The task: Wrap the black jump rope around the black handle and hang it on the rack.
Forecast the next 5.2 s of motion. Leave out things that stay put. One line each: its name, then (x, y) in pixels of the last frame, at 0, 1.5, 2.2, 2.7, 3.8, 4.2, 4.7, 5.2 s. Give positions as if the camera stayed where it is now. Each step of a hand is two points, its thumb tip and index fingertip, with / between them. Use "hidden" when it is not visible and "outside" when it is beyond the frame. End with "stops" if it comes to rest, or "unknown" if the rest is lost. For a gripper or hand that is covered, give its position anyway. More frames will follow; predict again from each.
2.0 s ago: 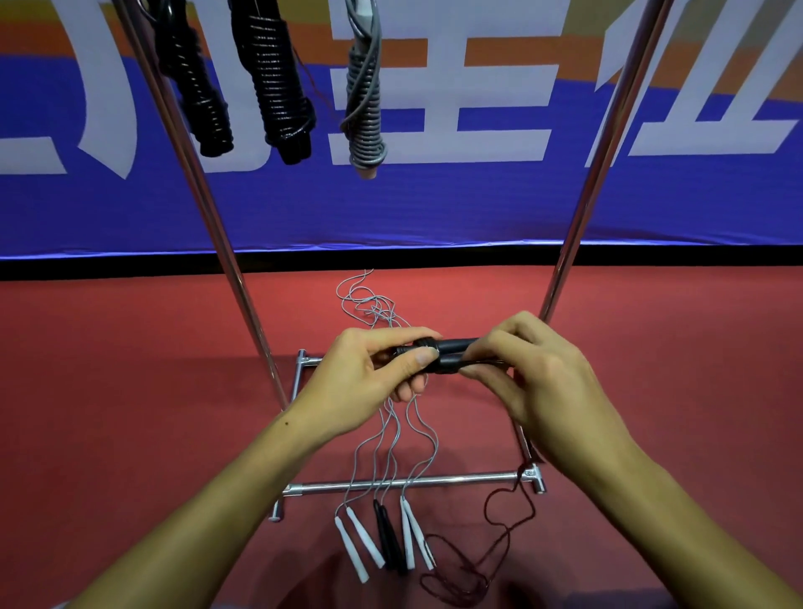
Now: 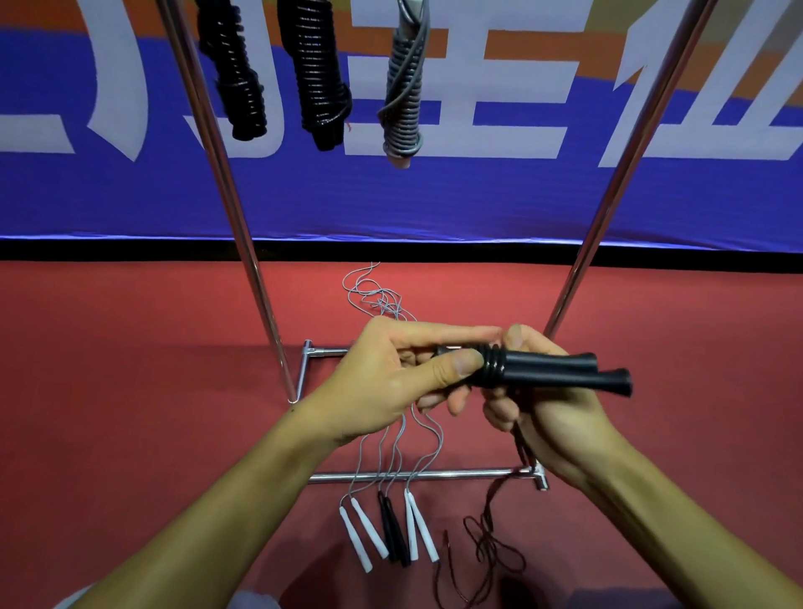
black jump rope with black handles: (517, 369) (469, 324) (475, 327) (476, 351) (472, 371) (472, 382) (480, 427) (508, 431)
left hand: (469, 354)/(490, 324) (440, 325)/(453, 303) (444, 329)/(457, 304) (460, 352)/(476, 327) (454, 371)/(478, 348) (462, 382)/(476, 359) (468, 419)/(490, 404) (461, 409)/(493, 385)
right hand: (493, 342)/(488, 368) (489, 363)/(481, 381) (497, 361)/(493, 379) (493, 397)/(510, 385) (481, 382)/(510, 392) (501, 395)/(514, 402) (494, 420)/(498, 402) (505, 397)/(514, 393)

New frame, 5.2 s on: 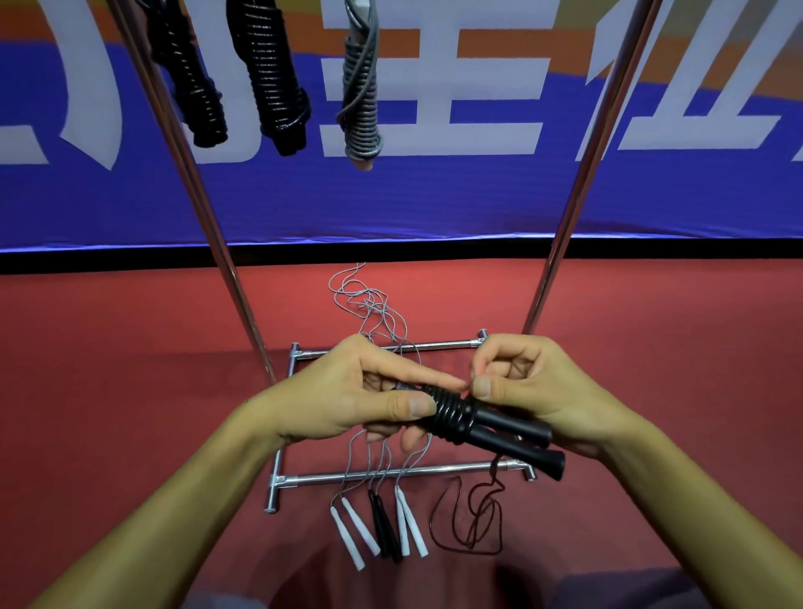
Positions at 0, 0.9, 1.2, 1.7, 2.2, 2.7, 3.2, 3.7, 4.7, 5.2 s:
black jump rope with black handles: (472, 422) (458, 342) (454, 342) (454, 346) (439, 326) (449, 327) (438, 326) (435, 326) (430, 343) (441, 410)
left hand: (426, 403)/(457, 378) (412, 337)/(432, 305) (424, 346)/(438, 310) (428, 354)/(454, 322) (409, 335)/(434, 307) (414, 338)/(442, 313) (417, 335)/(434, 306) (414, 333)/(429, 306) (411, 346)/(432, 328) (426, 404)/(451, 395)
right hand: (468, 390)/(477, 385) (451, 358)/(439, 378) (441, 346)/(453, 399) (446, 343)/(451, 406) (452, 363)/(459, 351) (466, 368)/(446, 383) (457, 359)/(449, 373) (450, 373)/(466, 377) (463, 368)/(464, 366) (454, 412)/(474, 394)

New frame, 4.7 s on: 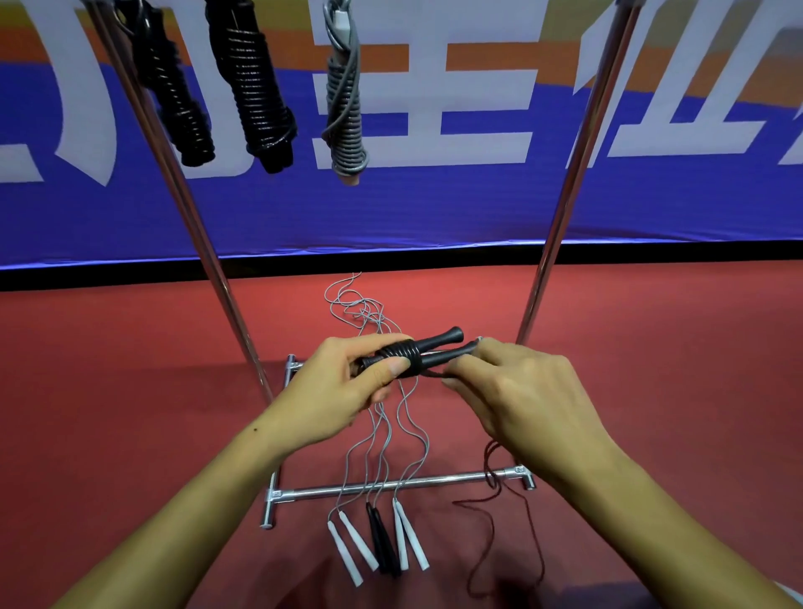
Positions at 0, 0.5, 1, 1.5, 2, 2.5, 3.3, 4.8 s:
black jump rope with black handles: (419, 355) (431, 423) (447, 443) (452, 432) (449, 402) (436, 362) (434, 330) (426, 334)
left hand: (400, 359)/(421, 340) (415, 417)/(441, 408) (409, 438)/(448, 413) (409, 421)/(411, 407) (408, 391)/(402, 377) (395, 361)/(388, 346) (395, 338)/(389, 330) (405, 354)/(421, 303)
right hand: (451, 380)/(454, 377) (443, 424)/(464, 406) (447, 413)/(455, 424) (455, 392)/(443, 401) (444, 355)/(460, 384) (454, 369)/(442, 342) (441, 356)/(434, 370) (453, 354)/(446, 372)

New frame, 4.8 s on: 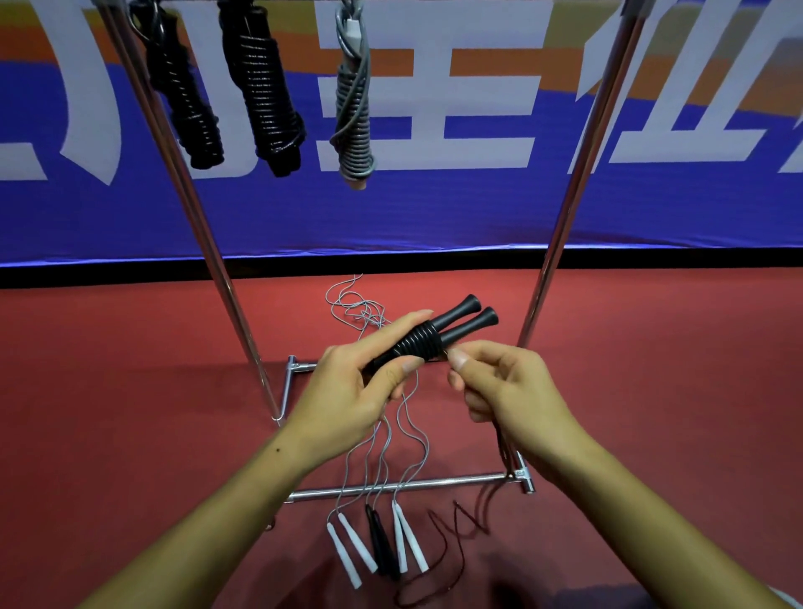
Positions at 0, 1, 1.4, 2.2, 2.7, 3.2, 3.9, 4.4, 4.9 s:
black jump rope with black handles: (430, 338) (425, 363) (433, 401) (422, 365) (422, 331) (425, 408) (452, 461) (449, 408) (431, 349)
left hand: (410, 358)/(426, 307) (406, 373)/(426, 336) (417, 406)/(441, 374) (417, 377)/(429, 337) (408, 354)/(411, 301) (407, 411)/(432, 391) (402, 456)/(454, 431) (402, 403)/(444, 376) (398, 357)/(420, 326)
right hand: (457, 358)/(450, 376) (457, 384)/(474, 375) (450, 398)/(463, 400) (459, 394)/(468, 395) (457, 371)/(472, 366) (449, 407)/(445, 378) (463, 422)/(469, 453) (444, 398)/(465, 401) (456, 357)/(450, 394)

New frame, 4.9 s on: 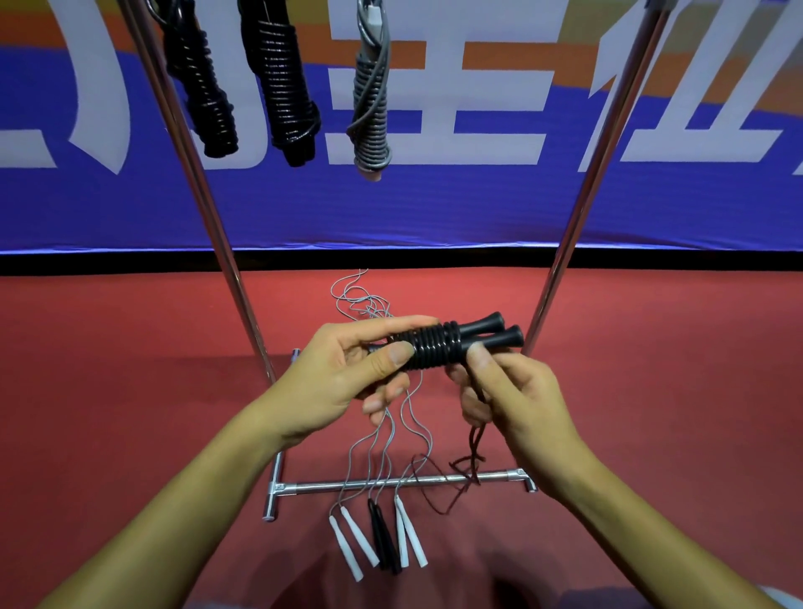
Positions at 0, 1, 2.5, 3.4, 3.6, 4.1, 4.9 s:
black jump rope with black handles: (444, 344) (447, 359) (446, 352) (429, 339) (427, 348) (422, 367) (442, 464)
left hand: (411, 352)/(433, 321) (427, 382)/(451, 325) (426, 368)/(452, 318) (409, 358)/(434, 307) (410, 363)/(435, 314) (409, 382)/(425, 351) (421, 465)/(464, 452)
right hand: (470, 353)/(462, 391) (454, 345)/(468, 376) (476, 355)/(465, 383) (467, 361)/(472, 377) (471, 379)/(476, 374) (459, 378)/(456, 369) (467, 454)/(476, 450)

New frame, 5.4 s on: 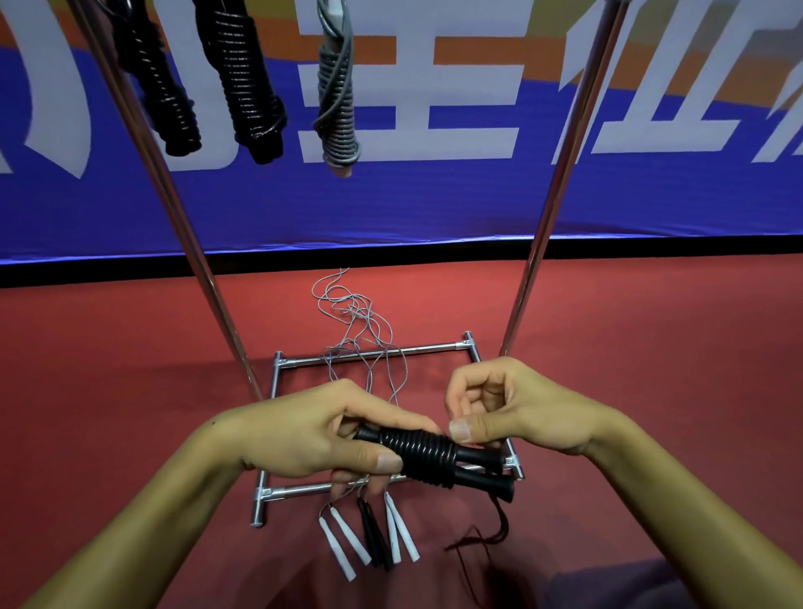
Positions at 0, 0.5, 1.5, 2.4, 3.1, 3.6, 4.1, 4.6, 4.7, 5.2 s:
black jump rope with black handles: (432, 457) (430, 381) (422, 353) (416, 352) (406, 340) (408, 337) (425, 341) (419, 349) (409, 343) (413, 401)
left hand: (398, 463)/(445, 431) (394, 401)/(430, 357) (393, 371)/(421, 331) (395, 370)/(421, 322) (385, 355)/(404, 314) (388, 353)/(404, 313) (407, 357)/(429, 316) (398, 372)/(424, 309) (391, 366)/(413, 302) (396, 411)/(434, 374)
right hand: (451, 435)/(464, 426) (439, 364)/(444, 358) (451, 359)/(436, 370) (430, 339)/(471, 377) (449, 363)/(464, 370) (442, 361)/(449, 377) (445, 340)/(448, 358) (441, 358)/(438, 364) (446, 370)/(452, 370) (461, 422)/(452, 401)

